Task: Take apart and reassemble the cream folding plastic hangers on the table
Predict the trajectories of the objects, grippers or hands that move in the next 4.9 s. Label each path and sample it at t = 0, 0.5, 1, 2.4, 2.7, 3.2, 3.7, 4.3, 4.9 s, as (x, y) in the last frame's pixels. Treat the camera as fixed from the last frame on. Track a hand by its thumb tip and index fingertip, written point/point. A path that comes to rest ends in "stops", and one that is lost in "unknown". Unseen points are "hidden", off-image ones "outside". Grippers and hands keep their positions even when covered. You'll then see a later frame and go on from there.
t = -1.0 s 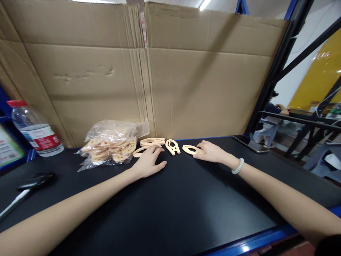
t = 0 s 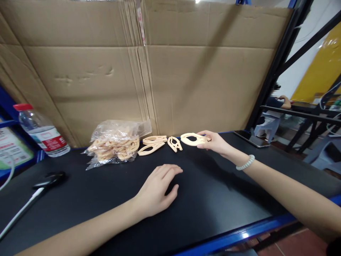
cream folding plastic hanger: (194, 139) (178, 163) (176, 169) (180, 169) (175, 175) (167, 196) (165, 197) (165, 171) (170, 172)
cream hanger end piece: hidden hidden hidden hidden hidden hidden hidden (195, 158) (187, 154)
left hand: (175, 183)/(183, 172) (169, 169)/(169, 156) (171, 165)/(172, 162) (174, 174)/(179, 165) (175, 167)/(181, 164) (180, 179)/(182, 182) (180, 178)/(176, 190) (166, 155)/(170, 155) (171, 161)/(172, 152)
right hand: (195, 146)/(195, 137) (184, 161)/(179, 148) (183, 168)/(180, 153) (185, 165)/(189, 163) (184, 167)/(185, 168) (183, 173)/(181, 176) (185, 174)/(182, 182) (196, 161)/(192, 148) (188, 176)/(177, 168)

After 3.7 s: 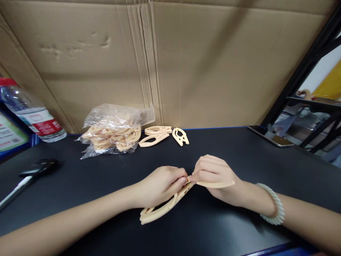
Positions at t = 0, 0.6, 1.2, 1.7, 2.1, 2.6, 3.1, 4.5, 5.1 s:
cream folding plastic hanger: (169, 201) (171, 169) (176, 170) (180, 174) (180, 174) (171, 163) (170, 161) (175, 168) (172, 166)
cream curved hanger arm: hidden hidden hidden hidden hidden (213, 160) (191, 156) (193, 158) (193, 158)
left hand: (188, 178)/(183, 192) (172, 148)/(177, 150) (178, 157)/(179, 146) (181, 158)/(181, 147) (181, 157)/(181, 168) (174, 147)/(174, 162) (171, 146)/(173, 160) (182, 161)/(182, 158) (178, 156)/(174, 155)
right hand: (197, 175)/(192, 183) (207, 158)/(202, 142) (198, 176)/(185, 166) (189, 189)/(190, 189) (190, 183)/(196, 185) (197, 180)/(199, 187) (198, 174)/(192, 179) (201, 185)/(181, 183) (198, 186)/(185, 189)

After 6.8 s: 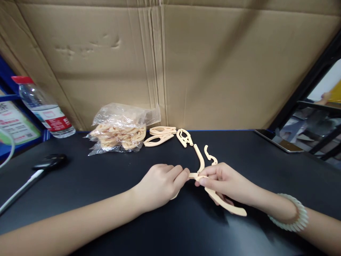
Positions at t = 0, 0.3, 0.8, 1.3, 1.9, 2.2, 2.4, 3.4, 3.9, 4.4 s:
cream folding plastic hanger: (194, 177) (193, 179) (192, 178) (164, 177) (160, 170) (163, 172) (167, 170) (182, 164) (189, 178) (186, 183)
cream hanger end piece: hidden hidden hidden (217, 145) (208, 155) (211, 157) stops
left hand: (185, 177)/(187, 174) (182, 178)/(178, 186) (182, 179)/(178, 186) (178, 155)/(178, 166) (172, 147)/(169, 153) (173, 148)/(168, 154) (170, 146)/(165, 153) (179, 164)/(171, 137) (188, 182)/(195, 178) (191, 187)/(191, 192)
right hand: (197, 178)/(199, 189) (195, 183)/(202, 193) (195, 180)/(204, 195) (221, 147)/(216, 148) (211, 161)/(198, 159) (203, 194)/(182, 190) (202, 196)/(181, 192) (200, 183)/(200, 178) (199, 187)/(201, 181) (198, 196)/(199, 189)

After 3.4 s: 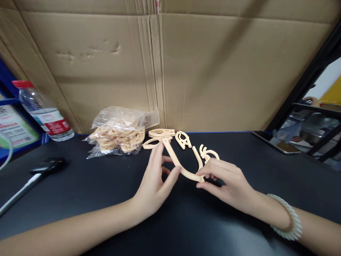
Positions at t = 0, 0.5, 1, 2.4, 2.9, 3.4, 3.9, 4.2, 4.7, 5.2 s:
cream folding plastic hanger: (180, 166) (188, 180) (184, 185) (162, 167) (168, 152) (167, 153) (164, 154) stops
cream hanger end piece: (203, 153) (203, 153) (203, 153) (203, 153) (203, 153) (203, 153) (203, 153) (206, 156) (206, 146) (210, 144)
cream hanger end piece: (207, 154) (207, 154) (207, 154) (207, 154) (207, 154) (207, 154) (207, 154) (210, 161) hidden hidden
cream hanger hook: hidden hidden hidden (212, 166) (203, 156) (179, 159) (179, 159) (179, 159) (179, 158) (177, 154)
left hand: (178, 166)/(170, 139) (187, 184)/(193, 179) (189, 189)/(190, 194) (190, 195)/(190, 204) (170, 170)/(179, 169) (174, 172)/(179, 174) (175, 172)/(179, 175) (175, 173)/(179, 176) (180, 181)/(187, 173) (183, 183)/(189, 165)
right hand: (198, 185)/(199, 180) (197, 189)/(199, 182) (196, 198)/(197, 191) (200, 180)/(206, 177) (203, 166)/(199, 165) (195, 168)/(190, 163) (200, 166)/(198, 163) (209, 170)/(206, 165) (205, 167)/(198, 162) (203, 171)/(197, 168)

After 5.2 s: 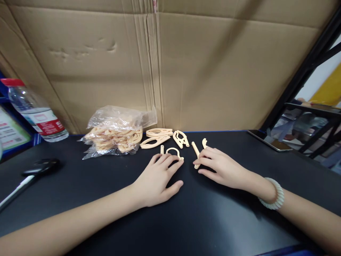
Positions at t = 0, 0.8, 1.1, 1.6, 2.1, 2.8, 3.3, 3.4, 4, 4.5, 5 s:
cream folding plastic hanger: (181, 139) (181, 139) (181, 139) (176, 134) (183, 129) (190, 177) (186, 171) (183, 167) (190, 173) (178, 193) (177, 195)
left hand: (181, 182)/(186, 163) (180, 181)/(188, 164) (178, 180)/(187, 176) (176, 179)/(184, 179) (173, 177)/(171, 174) (185, 178)/(186, 167) (176, 167)/(177, 164) (169, 163)/(170, 158) (184, 180)/(188, 176) (188, 176)/(189, 172) (187, 177)/(191, 183)
right hand: (200, 169)/(195, 167) (202, 155)/(195, 153) (189, 146)/(187, 142) (174, 141)/(179, 136) (183, 132)/(188, 132) (198, 170)/(191, 148) (201, 163)/(196, 157) (201, 161)/(198, 162) (201, 158)/(205, 155) (197, 172)/(191, 173) (196, 173)/(191, 176)

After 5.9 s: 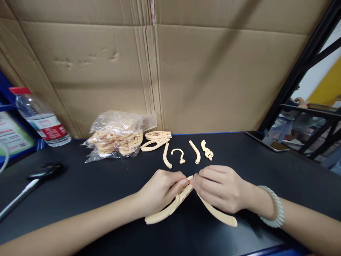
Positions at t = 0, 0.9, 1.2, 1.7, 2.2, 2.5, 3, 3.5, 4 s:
cream folding plastic hanger: (176, 198) (163, 182) (165, 179) (173, 179) (176, 178) (176, 172) (178, 169) (178, 171) (172, 164)
left hand: (187, 180)/(180, 195) (180, 168)/(184, 170) (178, 166)/(181, 161) (177, 162)/(180, 156) (176, 158)/(182, 164) (169, 157)/(171, 157) (178, 157)/(177, 164) (178, 158)/(175, 168) (172, 153)/(172, 164)
right hand: (199, 191)/(198, 194) (213, 150)/(207, 144) (212, 151)/(208, 145) (190, 207)/(180, 193) (186, 189)/(190, 189) (189, 180)/(194, 183) (189, 178)/(195, 182) (190, 178)/(196, 186) (202, 156)/(197, 159)

